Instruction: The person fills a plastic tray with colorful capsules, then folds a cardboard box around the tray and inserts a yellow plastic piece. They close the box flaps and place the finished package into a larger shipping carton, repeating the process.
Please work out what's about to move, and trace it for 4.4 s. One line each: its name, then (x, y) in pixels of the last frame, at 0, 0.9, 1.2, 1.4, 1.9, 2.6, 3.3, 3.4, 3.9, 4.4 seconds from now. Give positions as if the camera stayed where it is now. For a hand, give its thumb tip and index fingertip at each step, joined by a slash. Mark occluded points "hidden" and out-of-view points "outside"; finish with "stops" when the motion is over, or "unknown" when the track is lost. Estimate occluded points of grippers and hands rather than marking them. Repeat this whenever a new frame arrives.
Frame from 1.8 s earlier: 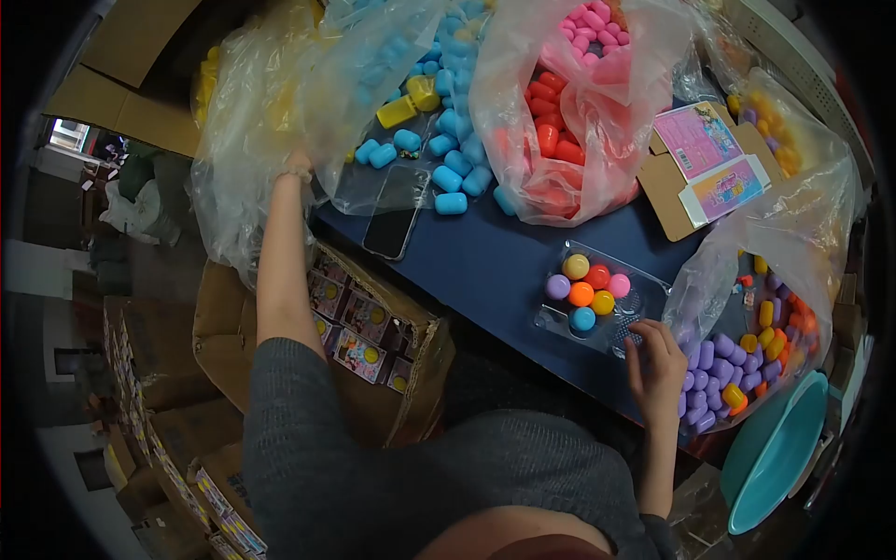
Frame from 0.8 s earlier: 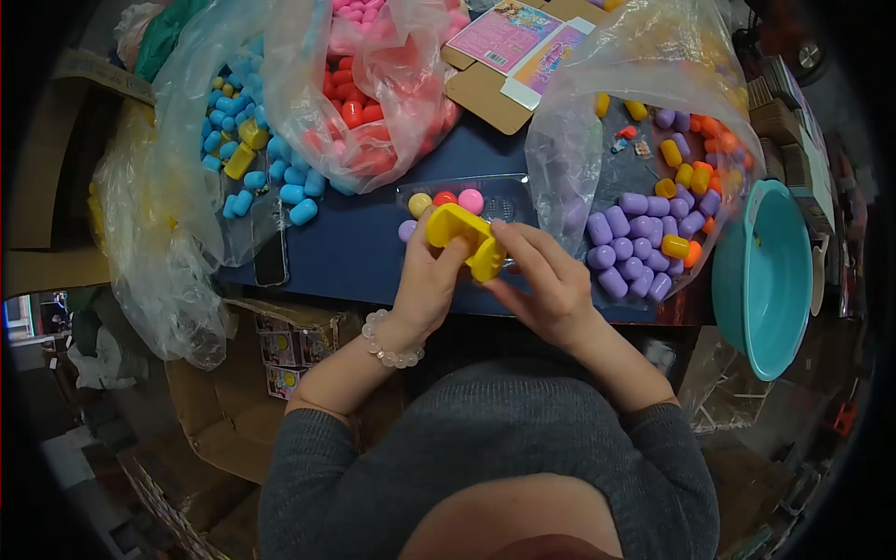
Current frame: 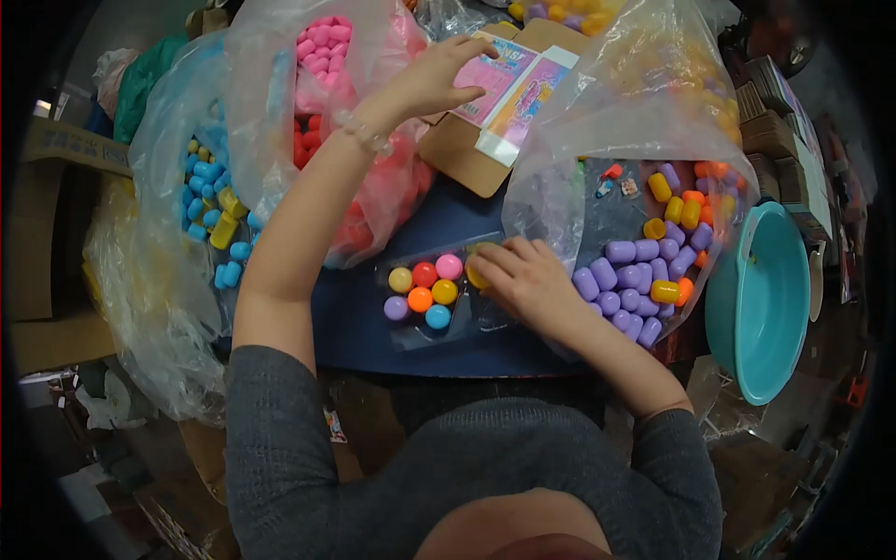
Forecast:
pink printed toy box: (501, 98) (213, 133) (436, 515) (567, 361) (584, 374) (578, 385) (564, 395) (511, 398) (308, 434) (280, 389)
left hand: (477, 93)/(492, 55) (106, 112)/(119, 105) outside (559, 552)/(542, 546) (575, 351)/(576, 337) (602, 371)/(597, 347) (568, 392)/(544, 390) (452, 424)/(423, 420) (339, 496)/(261, 496) (322, 385)/(298, 356)
right hand: (488, 292)/(476, 261) (608, 128)/(600, 117) (581, 279)/(571, 253) (606, 309)/(600, 276) (647, 329)/(650, 313) (634, 359)/(631, 347) (609, 426)/(650, 352) (577, 457)/(606, 374) (367, 442)/(339, 442) (455, 351)/(389, 273)

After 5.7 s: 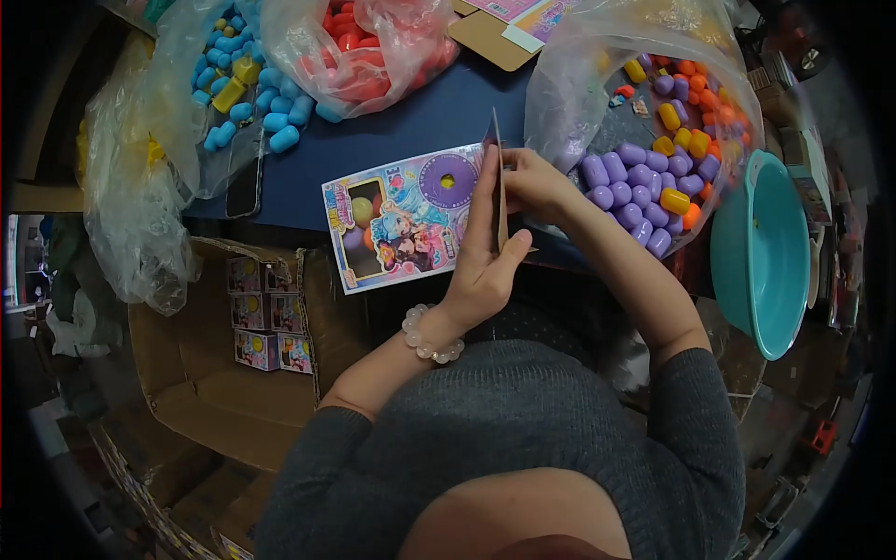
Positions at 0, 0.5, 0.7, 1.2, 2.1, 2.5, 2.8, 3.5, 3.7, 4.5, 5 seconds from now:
pink printed toy box: (413, 217) (416, 208) (418, 200) (426, 188) (422, 198) (411, 184) (410, 184) (400, 227) (411, 221) (424, 236) (457, 201)
round yellow plastic knob: hidden hidden hidden hidden (786, 174) (445, 120) (439, 125) (439, 192) (439, 192) (433, 197) hidden
left hand: (521, 237)/(486, 153) (426, 268)/(442, 193) (423, 264)/(436, 187) (425, 265)/(438, 178) (422, 260)/(426, 180) (407, 236)/(402, 150) (405, 224)/(401, 144) (432, 266)/(397, 209) (428, 191)/(411, 152) (415, 307)/(432, 160) (413, 203)/(412, 138)
right hand: (475, 175)/(477, 171) (511, 150)/(475, 153) (619, 122)/(608, 118) (768, 206)/(772, 198) (785, 179)/(783, 173) (445, 110)/(438, 105) (426, 120)/(424, 120) (461, 196)/(440, 183) (460, 197)/(437, 186) (515, 153)/(484, 145) (511, 130)/(488, 105)

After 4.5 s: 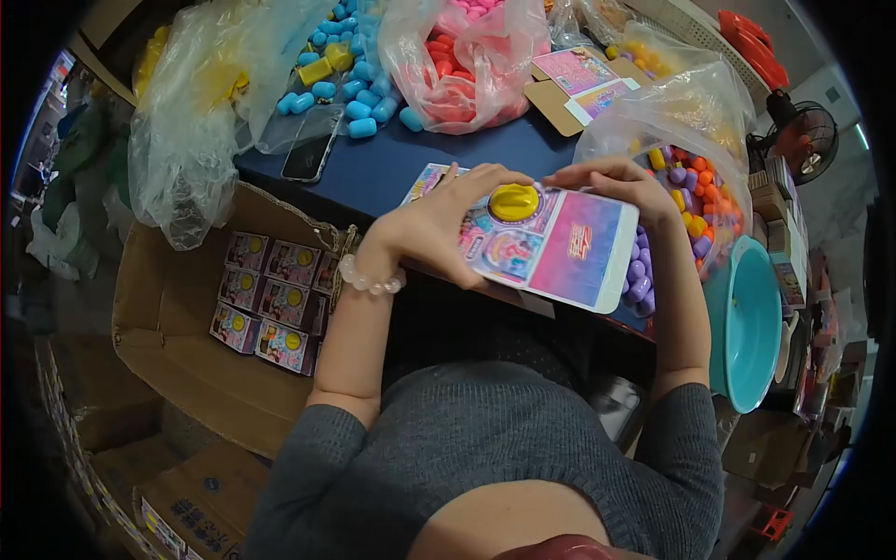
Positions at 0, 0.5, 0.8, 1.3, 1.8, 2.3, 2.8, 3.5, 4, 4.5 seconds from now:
pink printed toy box: (497, 231) (539, 205) (544, 211) (542, 211) (428, 247) (271, 318) (280, 336) hidden hidden hidden
round yellow plastic knob: (514, 202) hidden hidden hidden (486, 222) (293, 313) hidden hidden hidden hidden
left hand: (477, 285)/(519, 176) (512, 195)/(525, 149) (529, 247)/(523, 150) (536, 241)/(533, 163) (308, 186)/(334, 176) (243, 303)/(250, 308) (313, 299)/(313, 291) (500, 196)/(523, 198) (568, 304)/(584, 309) (551, 297)/(561, 301)
right hand: (581, 186)/(555, 177) (584, 168)/(573, 147) (592, 230)/(571, 176) (573, 229)/(549, 191) (517, 303)/(505, 321) (457, 228)/(430, 201) (622, 307)/(625, 292) (617, 419)/(617, 417) (559, 499)/(530, 508) (543, 514)/(527, 508)

